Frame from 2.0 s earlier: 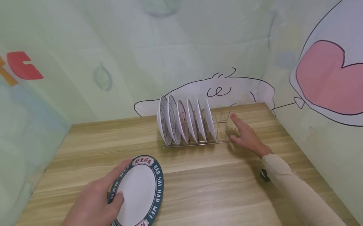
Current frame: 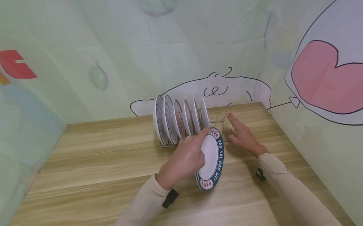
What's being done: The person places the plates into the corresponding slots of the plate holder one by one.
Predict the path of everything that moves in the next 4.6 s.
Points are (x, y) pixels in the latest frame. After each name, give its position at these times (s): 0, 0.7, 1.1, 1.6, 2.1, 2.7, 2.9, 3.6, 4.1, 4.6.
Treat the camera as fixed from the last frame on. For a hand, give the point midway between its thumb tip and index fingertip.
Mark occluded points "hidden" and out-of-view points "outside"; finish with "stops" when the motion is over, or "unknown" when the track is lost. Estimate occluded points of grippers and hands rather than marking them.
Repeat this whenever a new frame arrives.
white plate with teal lettered rim: (210, 158) (216, 144) (216, 142) (217, 139) (218, 135) (219, 129) (219, 127) (218, 123) (219, 121) (219, 120)
left hand: (197, 139) (208, 128) (209, 125) (212, 125) (214, 123) (212, 114) (212, 113) (212, 105) stops

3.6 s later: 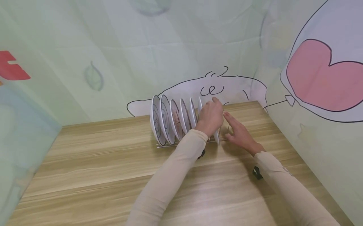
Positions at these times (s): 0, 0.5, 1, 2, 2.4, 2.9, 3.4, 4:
left hand: (209, 105) (210, 103) (209, 103) (211, 102) (212, 103) (213, 104) (208, 88) (172, 96)

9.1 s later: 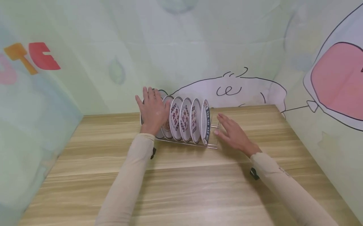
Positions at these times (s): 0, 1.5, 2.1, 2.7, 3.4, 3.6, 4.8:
white plate with teal lettered rim: (205, 122) (202, 131) (201, 134) (199, 139) (198, 141) stops
left hand: (156, 94) (158, 93) (162, 92) (166, 92) (168, 90) (165, 90) (173, 109)
right hand: (209, 123) (206, 139) (205, 147) (202, 155) (200, 159) (200, 154) (194, 157)

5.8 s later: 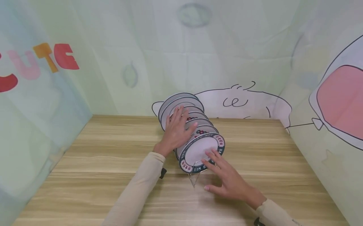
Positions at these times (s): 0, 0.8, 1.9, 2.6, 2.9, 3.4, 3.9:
white plate with teal lettered rim: (202, 153) (200, 156) (195, 158) stops

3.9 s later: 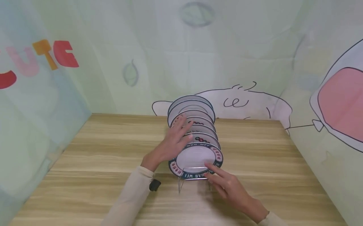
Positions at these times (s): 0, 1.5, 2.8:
white plate with teal lettered rim: (196, 161) (195, 156) (193, 147)
wire plate rack with plates: (194, 140) (193, 136) (192, 129)
left hand: (186, 128) (185, 127) (184, 119)
right hand: (199, 176) (197, 172) (196, 162)

